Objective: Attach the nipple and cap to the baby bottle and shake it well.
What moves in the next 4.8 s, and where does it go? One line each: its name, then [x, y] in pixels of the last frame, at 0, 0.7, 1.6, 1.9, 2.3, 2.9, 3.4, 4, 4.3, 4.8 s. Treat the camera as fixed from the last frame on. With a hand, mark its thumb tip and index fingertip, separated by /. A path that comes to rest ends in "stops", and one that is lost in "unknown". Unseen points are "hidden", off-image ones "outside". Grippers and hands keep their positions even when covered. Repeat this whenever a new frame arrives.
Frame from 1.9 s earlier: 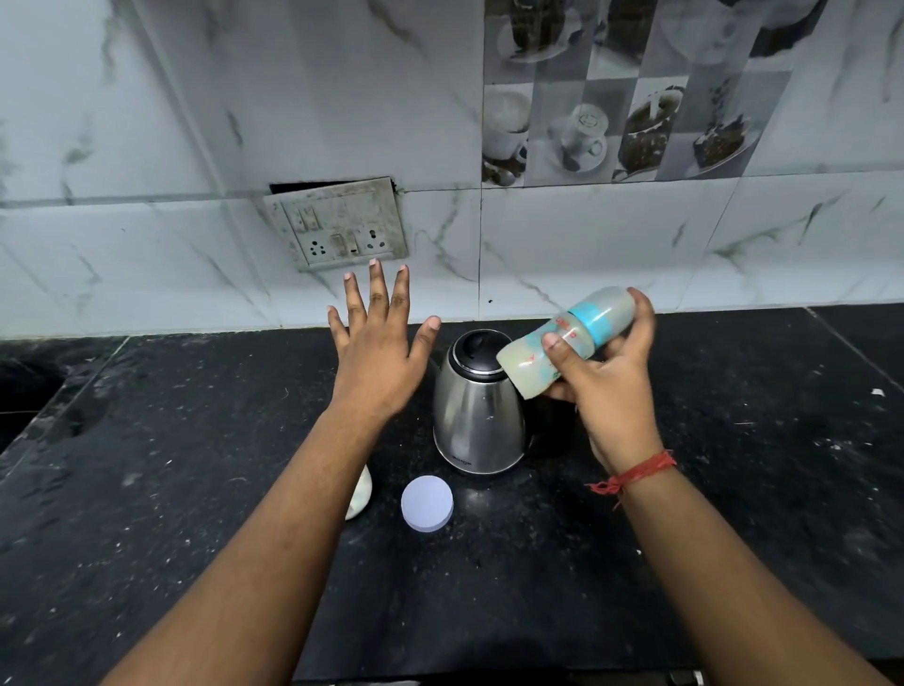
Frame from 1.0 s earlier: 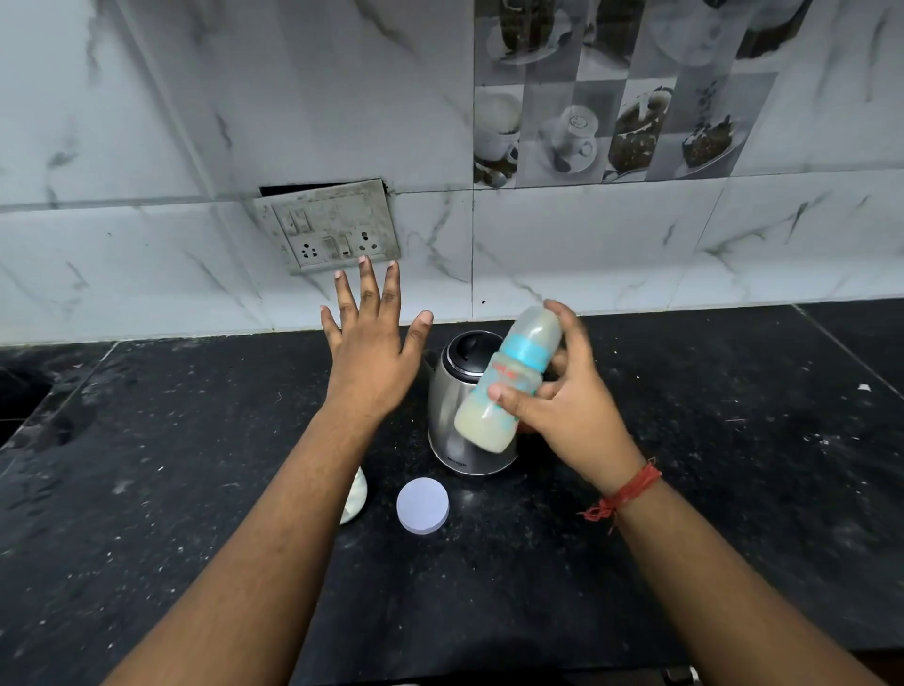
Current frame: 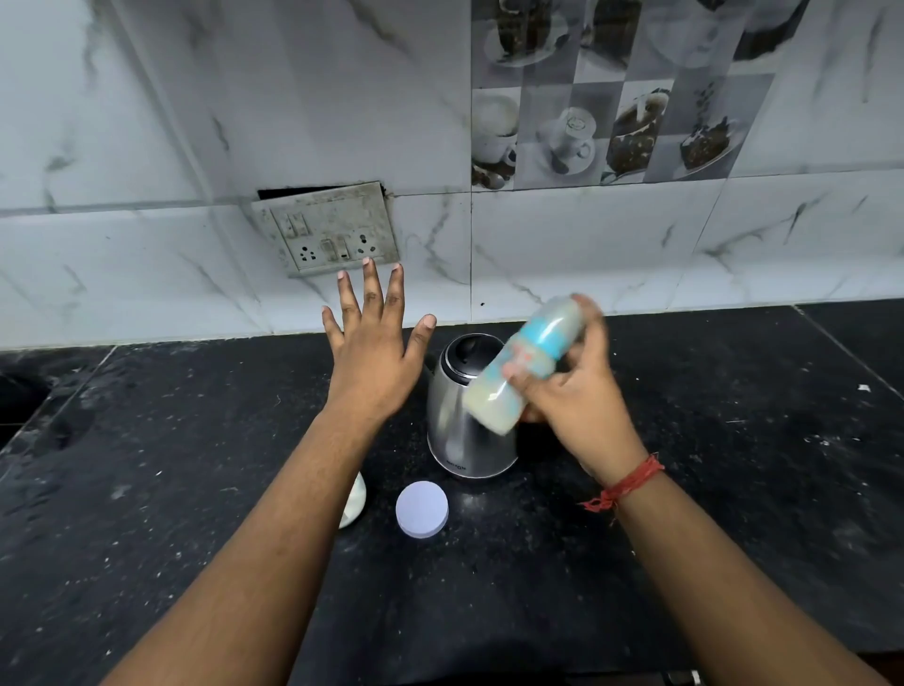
baby bottle with blue collar and clear cap: [524, 364] [537, 357] [514, 377] [510, 382] [522, 374] [529, 360] [514, 376] [525, 378] [562, 347] [512, 376]
left hand: [426, 316]/[393, 266] [425, 322]/[391, 275] [432, 331]/[398, 281] [432, 329]/[399, 281] [431, 332]/[399, 283] [436, 331]/[406, 279] stops
right hand: [507, 369]/[570, 296] [509, 362]/[586, 299] [492, 387]/[544, 301] [488, 389]/[542, 303] [507, 386]/[557, 303] [505, 367]/[571, 299] [499, 385]/[557, 302] [511, 380]/[570, 301] [538, 350]/[613, 289] [494, 384]/[549, 298]

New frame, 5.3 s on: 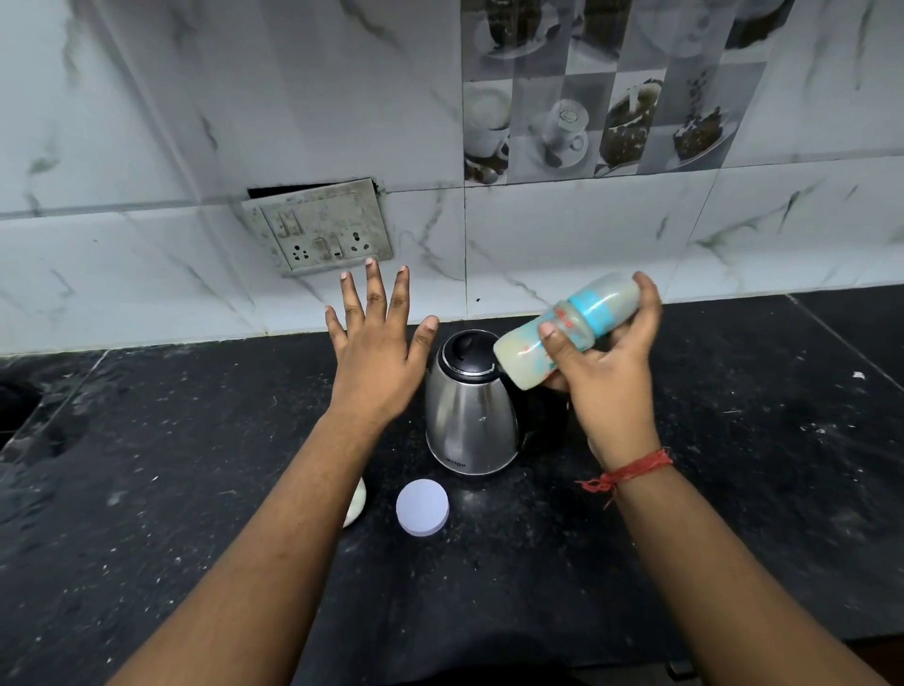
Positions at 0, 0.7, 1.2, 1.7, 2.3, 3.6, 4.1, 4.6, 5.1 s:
baby bottle with blue collar and clear cap: [566, 330] [536, 350] [530, 361] [524, 369] [530, 367] [563, 341] [542, 352] [514, 376] [517, 383]
right hand: [545, 333]/[630, 280] [519, 358]/[588, 287] [509, 368]/[569, 289] [508, 379]/[561, 300] [517, 373]/[572, 299] [542, 343]/[616, 287] [525, 357]/[589, 293] [499, 388]/[549, 305] [499, 393]/[556, 319]

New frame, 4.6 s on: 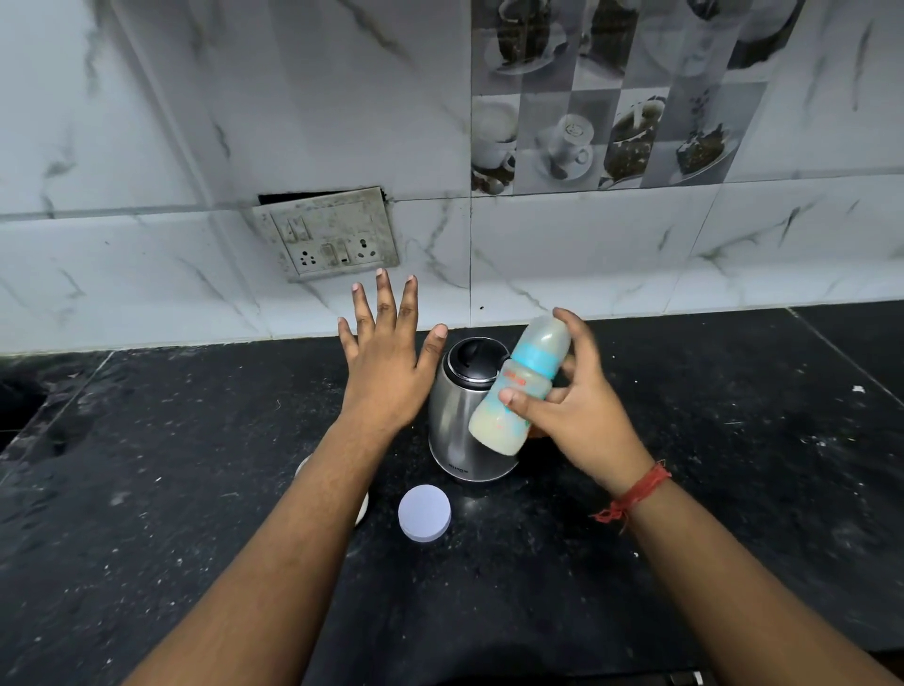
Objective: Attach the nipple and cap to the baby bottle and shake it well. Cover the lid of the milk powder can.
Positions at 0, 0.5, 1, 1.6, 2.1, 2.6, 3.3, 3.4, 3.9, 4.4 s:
baby bottle with blue collar and clear cap: [520, 383] [522, 390] [538, 440] [542, 490] [562, 501] [555, 507] stops
clear jar of milk powder: [360, 505] [360, 505] [360, 505] [360, 505] [360, 505] [360, 505] [360, 505] [360, 505] [360, 505] [193, 507]
left hand: [441, 325]/[409, 278] [441, 334]/[410, 286] [471, 411]/[445, 360] [480, 494]/[460, 439] [482, 509]/[460, 451] [486, 501]/[463, 441] [349, 470]/[316, 419] [332, 480]/[293, 427] [343, 523]/[281, 460] [354, 521]/[312, 468]
right hand: [505, 395]/[555, 314] [505, 399]/[562, 328] [514, 462]/[571, 376] [531, 510]/[547, 462] [548, 523]/[567, 474] [547, 513]/[600, 446] [379, 527]/[399, 450] [371, 534]/[388, 460] [396, 536]/[400, 488] [398, 524]/[403, 478]

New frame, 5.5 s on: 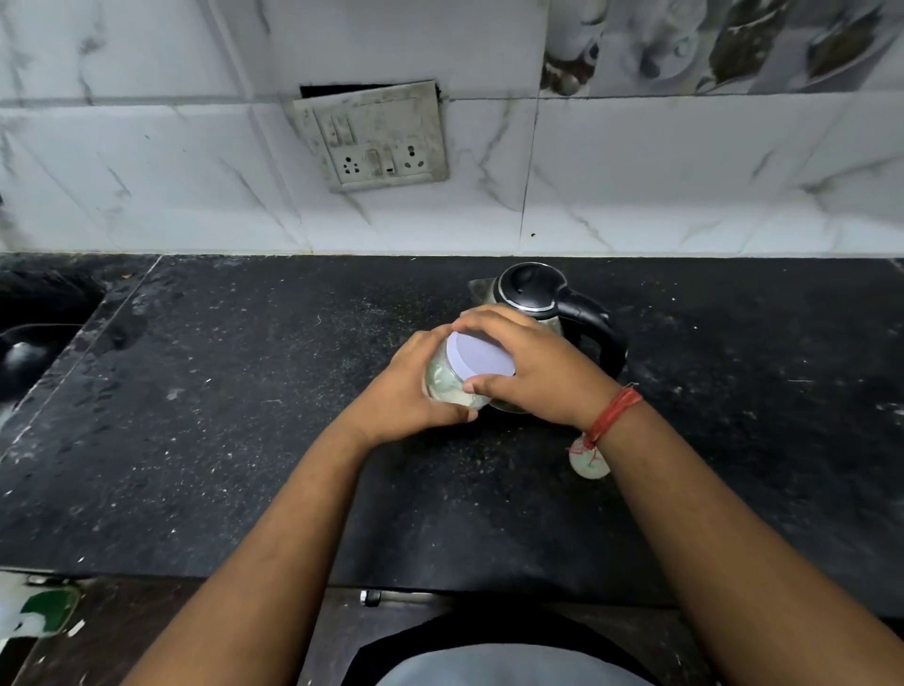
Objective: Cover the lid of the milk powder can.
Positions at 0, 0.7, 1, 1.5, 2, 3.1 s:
round lavender lid: [480, 356] [480, 319] [500, 344] [492, 332] [490, 341] [424, 388]
clear jar of milk powder: [452, 376] [458, 346] [467, 363] [458, 354] [467, 366] [415, 413]
left hand: [473, 413]/[464, 328] [479, 384]/[456, 299] [489, 406]/[477, 314] [484, 396]/[471, 304] [497, 402]/[478, 313] [442, 440]/[422, 373]
right hand: [470, 385]/[457, 327] [494, 326]/[515, 304] [485, 375]/[474, 301] [478, 361]/[476, 278] [471, 352]/[481, 306] [414, 417]/[432, 354]

